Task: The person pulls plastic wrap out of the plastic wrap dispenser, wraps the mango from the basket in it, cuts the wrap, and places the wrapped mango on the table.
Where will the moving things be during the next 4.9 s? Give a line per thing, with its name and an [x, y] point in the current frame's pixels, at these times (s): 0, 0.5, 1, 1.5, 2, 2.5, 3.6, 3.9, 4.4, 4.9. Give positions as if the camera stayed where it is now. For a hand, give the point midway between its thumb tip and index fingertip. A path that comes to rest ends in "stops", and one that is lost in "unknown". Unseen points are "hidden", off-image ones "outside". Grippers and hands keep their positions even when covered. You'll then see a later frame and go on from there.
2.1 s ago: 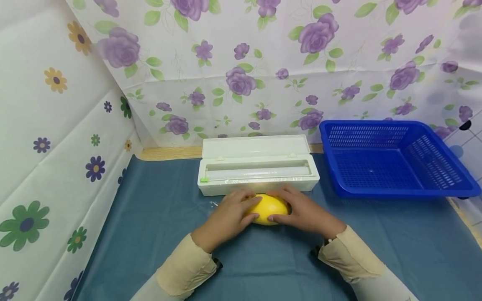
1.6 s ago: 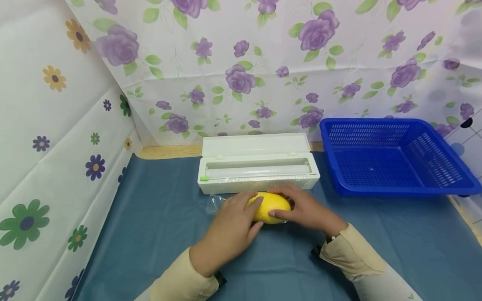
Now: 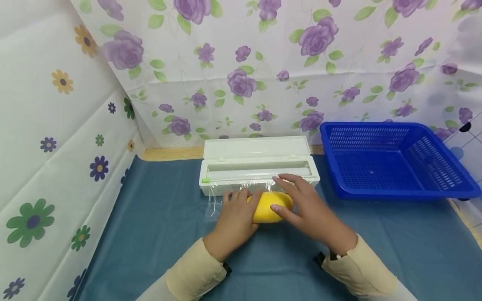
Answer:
yellow mango: [270, 207] [267, 205] [265, 202] [264, 200] [264, 197] [265, 194] [262, 188] stops
clear plastic wrap sheet: [260, 195] [261, 194] [261, 192] [262, 192] [261, 191] [262, 189] [262, 185] stops
left hand: [257, 206] [257, 205] [259, 203] [260, 197] [259, 202] [253, 192] [252, 187] [251, 185] [249, 181] [245, 184]
right hand: [268, 193] [255, 212] [262, 201] [263, 199] [264, 196] [264, 194] [264, 187] [264, 185] stops

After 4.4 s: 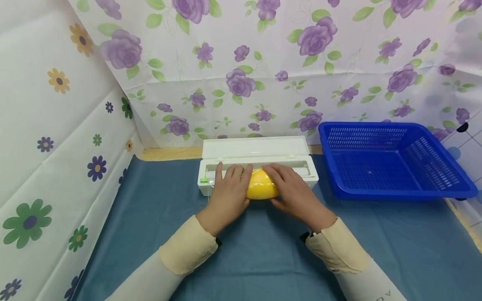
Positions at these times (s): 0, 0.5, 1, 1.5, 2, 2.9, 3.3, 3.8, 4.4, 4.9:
yellow mango: [261, 184] [260, 184] [260, 184] [260, 185] [261, 183] [263, 167] [263, 163] [264, 160] [265, 157] [267, 153]
clear plastic wrap sheet: [260, 182] [260, 182] [260, 182] [260, 183] [261, 181] [263, 169] [263, 166] [263, 163] [264, 161] [266, 159]
left hand: [247, 181] [243, 184] [244, 185] [244, 185] [245, 182] [245, 165] [245, 161] [245, 158] [245, 154] [245, 151]
right hand: [264, 183] [265, 182] [265, 182] [265, 182] [267, 179] [270, 164] [270, 159] [271, 156] [273, 154] [277, 150]

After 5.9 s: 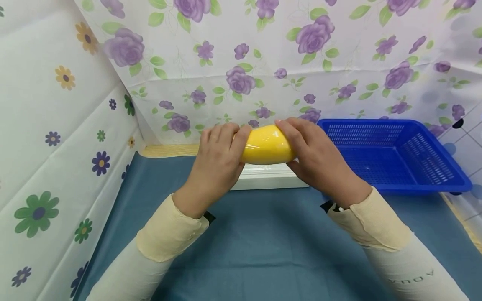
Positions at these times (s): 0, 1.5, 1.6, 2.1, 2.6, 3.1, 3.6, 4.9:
yellow mango: [267, 145] [272, 156] [272, 162] [274, 194] [276, 224] [270, 237] [265, 239] [268, 232]
clear plastic wrap sheet: [266, 152] [271, 159] [271, 163] [269, 185] [266, 202] [263, 209] stops
left hand: [243, 143] [246, 153] [245, 158] [249, 192] [253, 221] [250, 236] [247, 238] [265, 232]
right hand: [278, 142] [285, 153] [284, 159] [286, 192] [285, 219] [279, 233] [273, 234] [269, 228]

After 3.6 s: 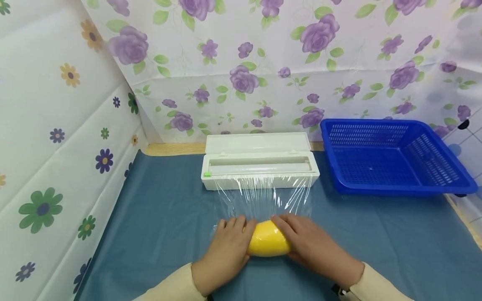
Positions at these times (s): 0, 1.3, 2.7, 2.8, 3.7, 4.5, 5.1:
yellow mango: [267, 238] [270, 232] [268, 223] [268, 222] [266, 216] [267, 212] [267, 209]
clear plastic wrap sheet: [265, 207] [264, 205] [265, 200] [265, 201] [263, 196] stops
left hand: [250, 237] [267, 231] [267, 221] [267, 221] [264, 215] [261, 214] [261, 208]
right hand: [275, 234] [271, 227] [263, 211] [263, 211] [262, 203] [262, 205] [264, 207]

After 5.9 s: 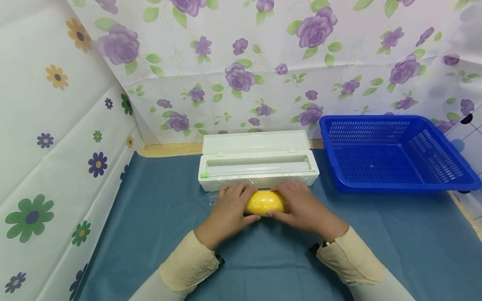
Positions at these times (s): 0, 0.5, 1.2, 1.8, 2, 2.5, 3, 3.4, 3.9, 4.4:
yellow mango: [264, 203] [264, 198] [263, 192] [266, 187] [266, 187] [264, 184] [262, 180] [261, 177] [259, 174] [260, 170]
clear plastic wrap sheet: [261, 192] [261, 191] [262, 187] [264, 184] [264, 184] [263, 183] [264, 180] [262, 177] [259, 174] [260, 170]
left hand: [256, 202] [258, 198] [256, 188] [256, 189] [257, 190] [252, 188] [251, 183] [252, 180] [250, 176] [248, 173]
right hand: [266, 201] [265, 198] [268, 193] [270, 189] [271, 187] [270, 183] [264, 187] [264, 184] [265, 175] [265, 170]

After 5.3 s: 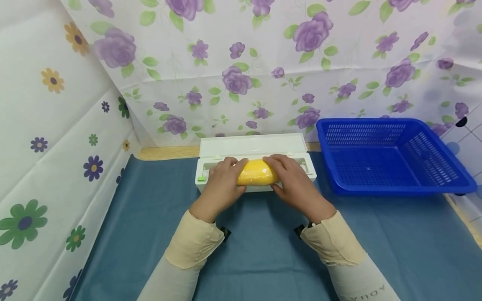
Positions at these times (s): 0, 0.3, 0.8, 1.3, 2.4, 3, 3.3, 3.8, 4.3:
yellow mango: [255, 172] [255, 172] [256, 168] [255, 161] [255, 157] stops
clear plastic wrap sheet: [255, 172] [255, 172] [256, 169] [255, 164] [255, 161] stops
left hand: [244, 173] [244, 172] [245, 168] [243, 161] [242, 158] stops
right hand: [264, 171] [263, 171] [265, 168] [266, 162] [267, 159] [270, 159] [271, 159] [273, 159] [275, 159]

